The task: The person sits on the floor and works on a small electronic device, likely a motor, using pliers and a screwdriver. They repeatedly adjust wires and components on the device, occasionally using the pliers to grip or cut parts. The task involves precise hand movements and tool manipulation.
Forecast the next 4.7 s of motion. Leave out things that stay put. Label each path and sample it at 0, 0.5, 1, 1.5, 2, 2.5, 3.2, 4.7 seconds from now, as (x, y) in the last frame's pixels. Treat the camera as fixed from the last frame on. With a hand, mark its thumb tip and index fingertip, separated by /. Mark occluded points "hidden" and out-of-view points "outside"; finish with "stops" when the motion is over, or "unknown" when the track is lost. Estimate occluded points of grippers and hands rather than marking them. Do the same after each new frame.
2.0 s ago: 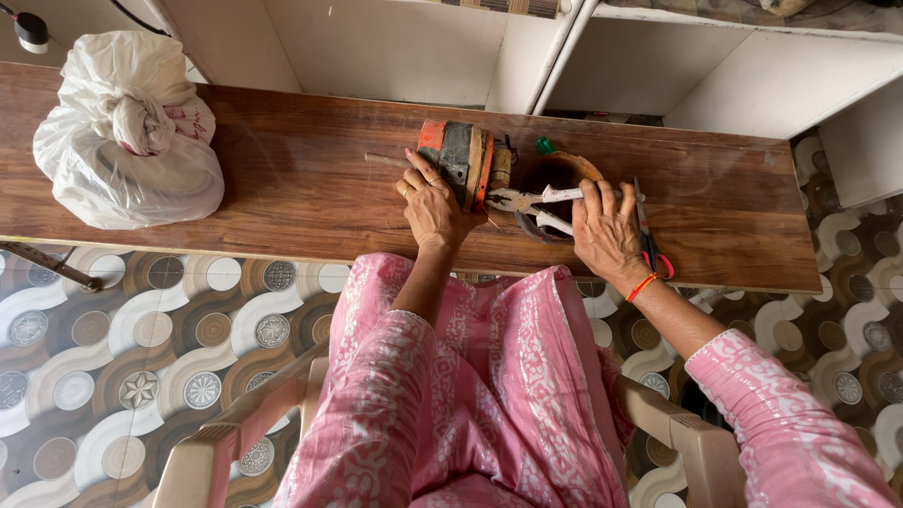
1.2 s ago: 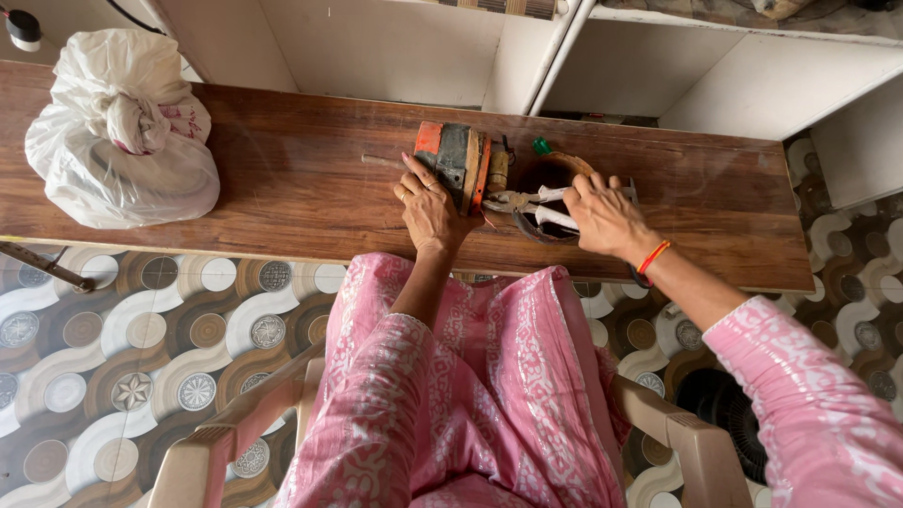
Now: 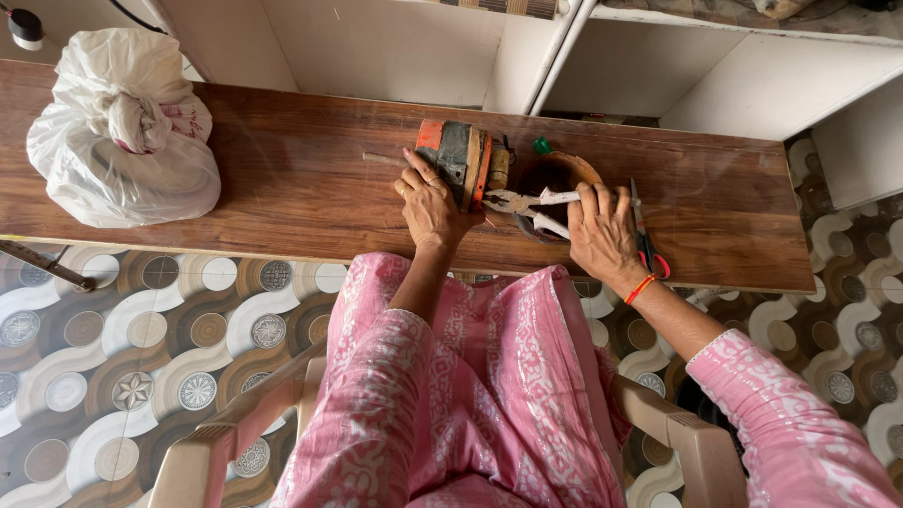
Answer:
left hand: (486, 219)/(399, 152) (486, 219)/(400, 151) (487, 219)/(400, 155) (486, 222)/(399, 157) (484, 222)/(401, 157) (488, 219)/(401, 155) (486, 222)/(399, 156) (486, 227)/(401, 171)
right hand: (577, 220)/(580, 204) (580, 217)/(573, 190) (584, 220)/(573, 183) (592, 221)/(566, 193) (584, 220)/(579, 206) (573, 221)/(579, 205) (575, 221)/(570, 201) (587, 236)/(566, 201)

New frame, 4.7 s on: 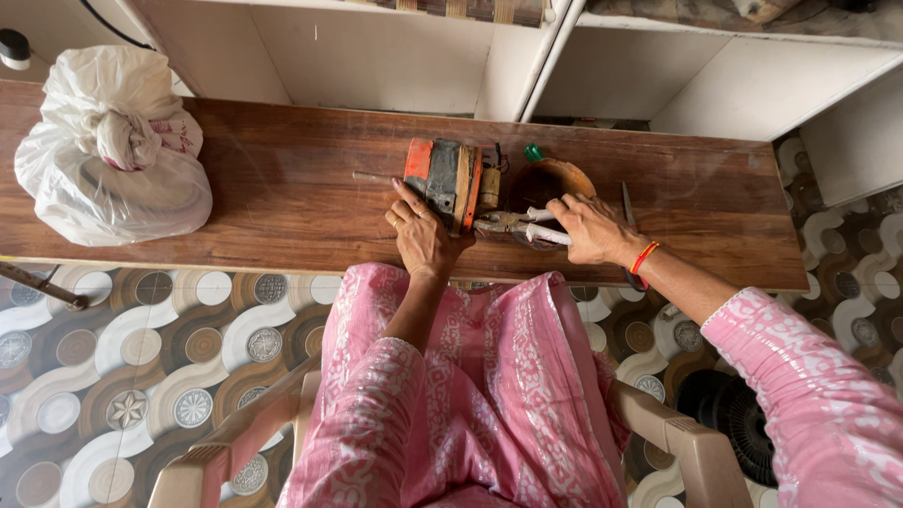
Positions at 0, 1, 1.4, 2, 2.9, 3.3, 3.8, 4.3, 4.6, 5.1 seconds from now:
white-handled pliers: (529, 224) (546, 197) (542, 190) (535, 182) (535, 182) (535, 182) (533, 186) (600, 167) (608, 215) (615, 222)
left hand: (476, 238)/(390, 184) (483, 194)/(415, 141) (481, 186)/(419, 150) (450, 168)/(423, 146) (451, 174)/(423, 148) (451, 171)/(423, 148) (451, 170)/(423, 152) stops
right hand: (576, 244)/(554, 210) (592, 214)/(587, 195) (589, 214)/(583, 190) (573, 202)/(573, 184) (585, 206)/(581, 191) (588, 208)/(583, 193) (584, 210)/(573, 189) (618, 206)/(628, 184) (592, 229)/(610, 210) (577, 160)/(577, 154)

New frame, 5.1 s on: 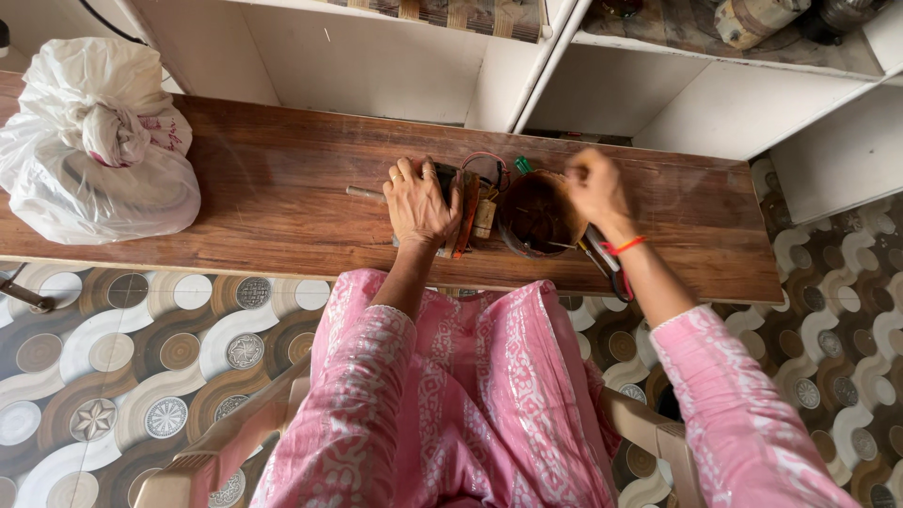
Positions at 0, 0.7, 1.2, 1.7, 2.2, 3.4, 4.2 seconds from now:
orange and grey electric motor: (446, 206) (444, 197) (448, 193) (446, 196) (440, 194) (439, 227) (451, 192)
round brown bowl: (540, 213) (542, 213) (559, 217) stops
left hand: (458, 177)/(421, 166) (483, 182)/(423, 170) (486, 157)/(432, 158) (444, 146)/(413, 141) (395, 183)/(394, 179) (418, 206)/(410, 218) (444, 144)/(417, 158)
right hand: (574, 176)/(574, 170) (505, 230)/(520, 224) (535, 239)/(541, 221) (490, 214)/(491, 180) (494, 223)/(491, 185) (494, 236)/(498, 222) (506, 189)/(501, 169)

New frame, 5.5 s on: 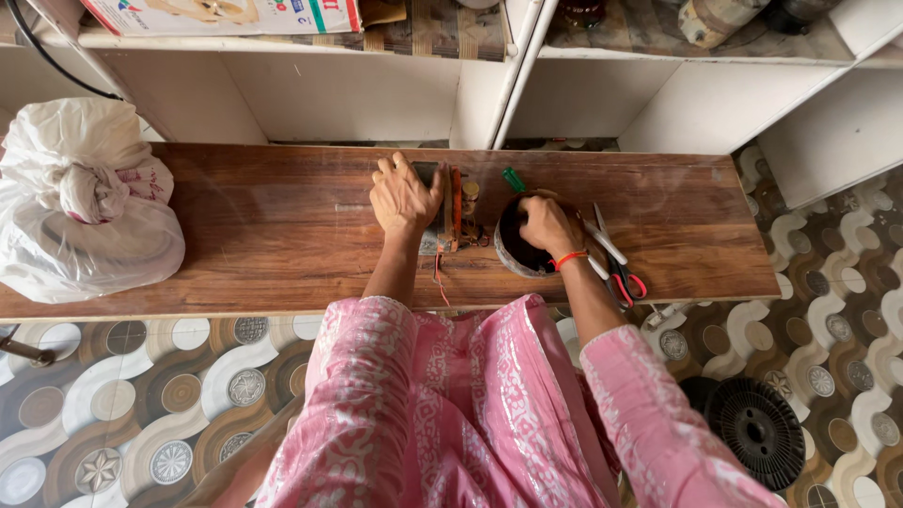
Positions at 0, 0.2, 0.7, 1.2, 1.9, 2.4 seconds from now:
left hand: (443, 165)/(394, 162) (425, 169)/(396, 169) (433, 174)/(394, 169) (437, 170)/(397, 167) (443, 168)/(382, 153) (470, 191)/(383, 146)
right hand: (527, 220)/(522, 211) (501, 187)/(497, 186) (473, 187)/(475, 181) (469, 211)/(471, 202) stops

